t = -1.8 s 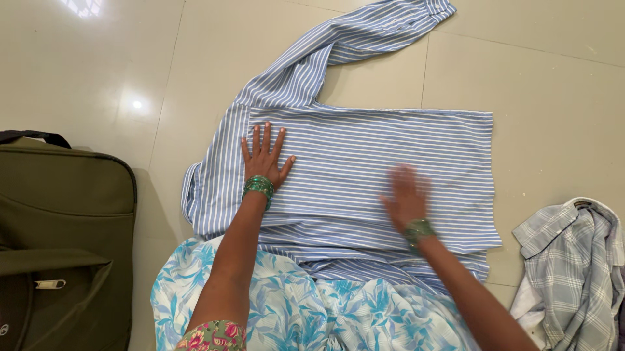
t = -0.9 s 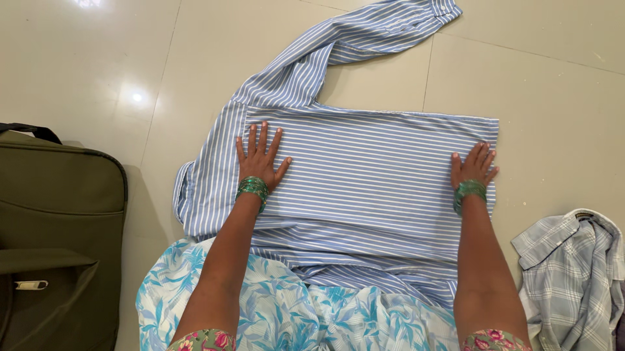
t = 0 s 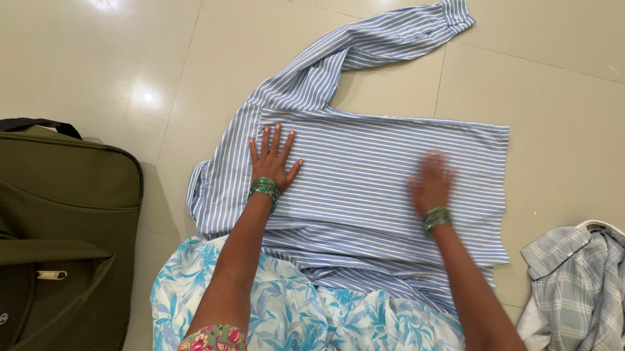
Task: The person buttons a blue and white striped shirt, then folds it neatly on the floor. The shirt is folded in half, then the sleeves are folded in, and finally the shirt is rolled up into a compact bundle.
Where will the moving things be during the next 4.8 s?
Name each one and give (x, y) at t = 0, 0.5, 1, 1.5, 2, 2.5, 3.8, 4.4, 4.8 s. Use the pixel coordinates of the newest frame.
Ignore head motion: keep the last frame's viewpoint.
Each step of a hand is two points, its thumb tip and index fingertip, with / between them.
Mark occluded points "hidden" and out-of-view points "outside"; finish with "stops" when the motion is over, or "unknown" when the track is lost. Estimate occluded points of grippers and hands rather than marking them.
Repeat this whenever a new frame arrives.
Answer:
blue and white striped shirt: (361, 188) (361, 188) (361, 188) (353, 184) (354, 181) (352, 181) (363, 163) (361, 156) (363, 156)
left hand: (301, 160)/(293, 131) (282, 145)/(269, 119) (308, 168)/(299, 140) (316, 176)/(308, 149) (315, 173)/(308, 146) (315, 173)/(307, 147) (299, 162)/(293, 136) (299, 155)/(293, 129) (299, 155)/(294, 129)
right hand: (409, 179)/(427, 156) (379, 188)/(386, 163) (377, 187)/(384, 162) (363, 185)/(374, 161) (393, 194)/(403, 168) (446, 185)/(472, 170) (375, 164)/(385, 141) (307, 179)/(318, 154) (405, 180)/(423, 159)

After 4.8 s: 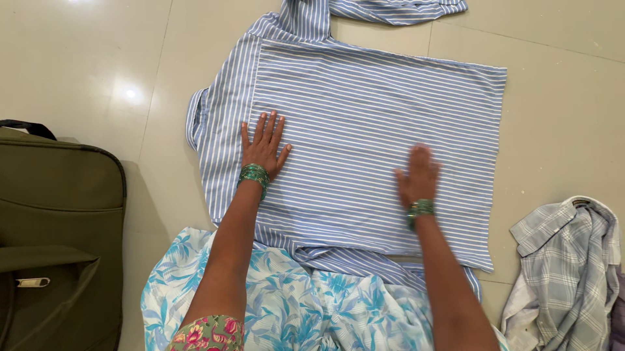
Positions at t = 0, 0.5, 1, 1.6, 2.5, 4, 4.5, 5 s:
blue and white striped shirt: (352, 144) (352, 144) (352, 144) (352, 144) (352, 140) (357, 130) (351, 128) (350, 129)
left hand: (289, 145)/(282, 118) (317, 154)/(308, 126) (295, 154)/(283, 127) (266, 148)/(252, 121) (266, 145)/(252, 118) (264, 160)/(248, 134) stops
right hand: (398, 168)/(416, 145) (438, 173)/(462, 157) (440, 174)/(464, 157) (388, 161)/(409, 142) (458, 169)/(483, 156) (385, 165)/(399, 143) (335, 182)/(344, 156) (441, 190)/(461, 171)

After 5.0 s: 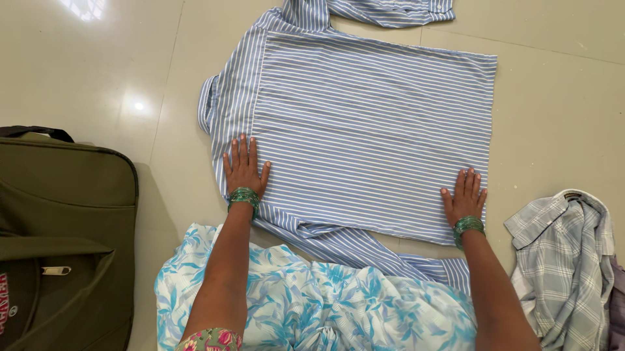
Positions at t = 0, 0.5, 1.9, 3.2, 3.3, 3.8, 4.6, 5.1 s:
blue and white striped shirt: (352, 132) (355, 142) (350, 142) (354, 158) (354, 155) (352, 133) (348, 127) (348, 127)
left hand: (267, 161)/(251, 138) (252, 174)/(244, 146) (230, 200)/(223, 194) (228, 207)/(228, 204) (228, 197)/(228, 194) (229, 141)/(230, 141) (246, 130)/(242, 128) (245, 134)/(246, 130)
right hand: (444, 189)/(464, 170) (454, 228)/(482, 200) (479, 241)/(480, 235) (493, 250)/(501, 232) (499, 242)/(501, 223) (499, 176)/(491, 169) (387, 255)/(398, 240) (422, 223)/(420, 222)

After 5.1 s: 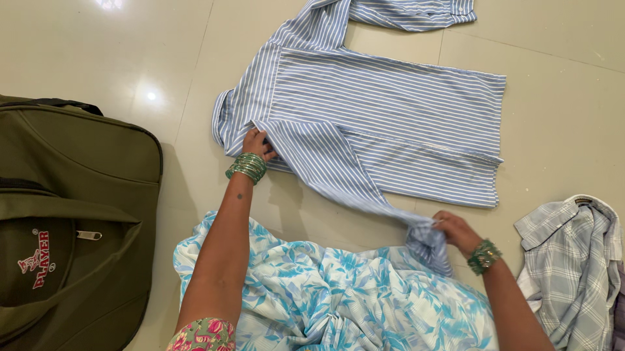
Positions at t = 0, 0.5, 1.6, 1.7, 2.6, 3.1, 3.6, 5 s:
left hand: (264, 131)/(264, 128) (261, 132)/(263, 129) (259, 123)/(253, 127) (289, 124)/(291, 118) (296, 132)/(287, 118) (258, 139)/(254, 137) (256, 139)/(252, 136) (272, 145)/(263, 145)
right hand: (434, 225)/(431, 225) (441, 258)/(434, 239) (482, 197)/(483, 191) (481, 196)/(484, 189) (488, 191)/(507, 172) (497, 187)/(516, 166) (500, 181)/(521, 159) (402, 172)/(409, 151)

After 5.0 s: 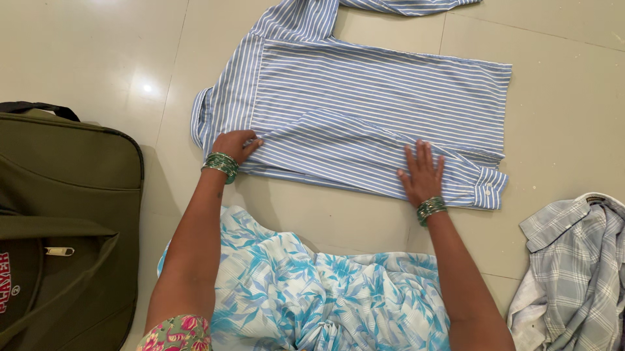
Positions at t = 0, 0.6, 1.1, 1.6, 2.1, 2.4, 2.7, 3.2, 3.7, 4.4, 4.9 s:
blue and white striped shirt: (358, 121) (358, 136) (358, 150) (353, 149) (355, 148) (358, 150) (359, 150) (357, 153) (347, 151) (346, 152) (367, 170)
left hand: (263, 143)/(254, 142) (255, 161)/(251, 158) (292, 156)/(281, 149) (302, 147)/(297, 149) (295, 151)/(286, 146) (253, 173)/(242, 158) (237, 173)/(233, 162) (244, 162)/(241, 141) (339, 194)/(343, 164) (338, 196)/(343, 165) (352, 212)/(357, 182)
right hand: (402, 169)/(410, 146) (440, 180)/(456, 157) (469, 203)/(486, 180) (476, 213)/(487, 203) (481, 215)/(497, 195) (492, 212)/(503, 183) (488, 214)/(490, 190) (484, 210)/(489, 195) (473, 208)/(498, 192) (405, 199)/(411, 171) (464, 215)/(478, 191)

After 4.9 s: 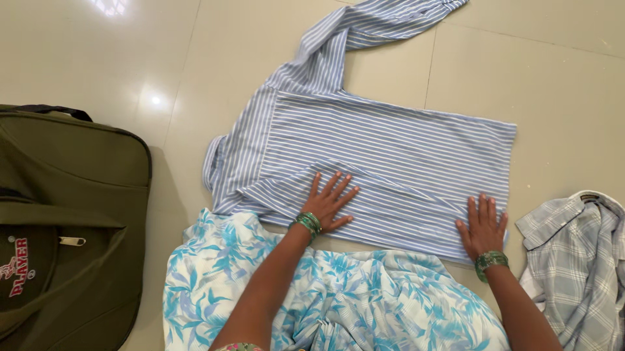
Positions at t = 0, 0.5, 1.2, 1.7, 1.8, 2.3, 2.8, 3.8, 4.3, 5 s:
left hand: (351, 216)/(355, 188) (314, 187)/(315, 162) (312, 188)/(313, 164) (313, 188)/(313, 163) (314, 188)/(314, 163) (338, 162)/(329, 136) (299, 153)/(287, 127) (299, 155)/(288, 129) stops
right hand: (458, 219)/(470, 196) (460, 222)/(472, 199) (311, 194)/(319, 166) (380, 180)/(393, 158) (380, 181)/(393, 158) (379, 181)/(391, 158) (379, 177)/(391, 156) (432, 152)/(452, 135) (462, 165)/(481, 149) (398, 163)/(409, 142)

